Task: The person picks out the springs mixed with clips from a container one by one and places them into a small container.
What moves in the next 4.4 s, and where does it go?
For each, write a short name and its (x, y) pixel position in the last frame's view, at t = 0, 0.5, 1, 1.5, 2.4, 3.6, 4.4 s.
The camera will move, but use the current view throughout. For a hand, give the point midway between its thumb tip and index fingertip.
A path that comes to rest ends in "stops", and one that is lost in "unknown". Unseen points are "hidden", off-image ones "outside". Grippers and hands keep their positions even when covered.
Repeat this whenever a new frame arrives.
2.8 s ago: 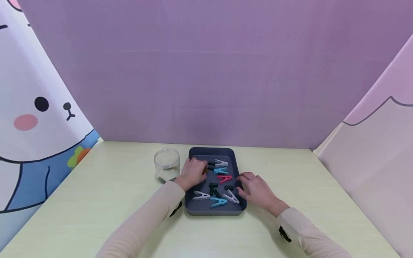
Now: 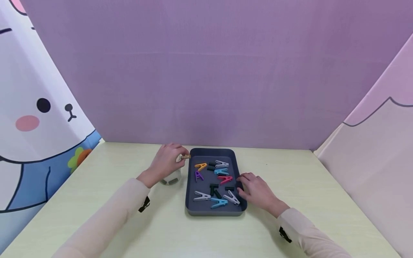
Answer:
yellow spring: (185, 157) (175, 155) (172, 156) (171, 156) (164, 177) stops
left hand: (185, 158) (174, 156) (170, 157) (170, 156) (172, 154) (200, 175) (209, 183)

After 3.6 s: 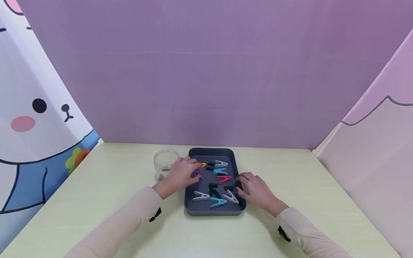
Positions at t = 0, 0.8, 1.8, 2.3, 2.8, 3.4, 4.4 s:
dark green spring: (214, 185) (214, 185) (213, 186) (212, 185) (211, 178) (203, 165) (177, 154)
left hand: (200, 175) (209, 183) (209, 186) (208, 185) (207, 178) (200, 166) (172, 155)

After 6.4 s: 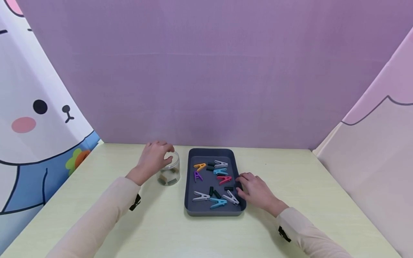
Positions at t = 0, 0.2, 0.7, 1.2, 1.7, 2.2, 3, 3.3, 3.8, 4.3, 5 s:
dark green spring: (211, 191) (211, 191) (211, 191) (211, 191) (211, 191) (211, 191) (209, 190) (208, 190) (207, 189) (205, 182) (192, 164)
left hand: (170, 154) (176, 157) (188, 166) (201, 180) (209, 188) (210, 191) (209, 192) (208, 192) (207, 190) (203, 184) (191, 166)

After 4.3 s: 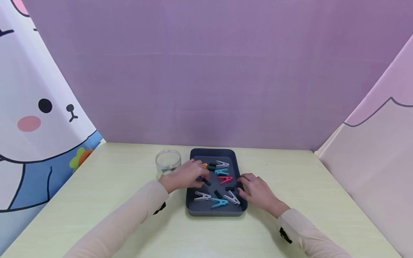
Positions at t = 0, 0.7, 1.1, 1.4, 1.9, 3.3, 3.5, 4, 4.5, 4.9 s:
dark green spring: (206, 182) (194, 164) (184, 155) (175, 154) (173, 155) (176, 177) stops
left hand: (204, 184) (193, 165) (181, 157) (172, 155) (170, 156) (174, 153) (179, 155) (193, 168) (204, 181) (211, 188)

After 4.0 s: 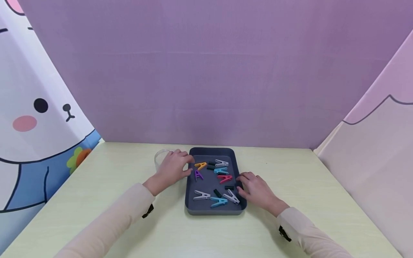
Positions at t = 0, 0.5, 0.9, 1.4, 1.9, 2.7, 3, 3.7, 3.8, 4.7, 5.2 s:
dark green spring: (217, 193) (217, 193) (217, 193) (217, 193) (217, 193) (218, 193) (217, 192) (212, 184) (211, 182) (188, 159) (175, 154)
left hand: (191, 167) (203, 180) (210, 187) (214, 190) (217, 192) (217, 193) (217, 192) (210, 185) (208, 183) (185, 160) (172, 155)

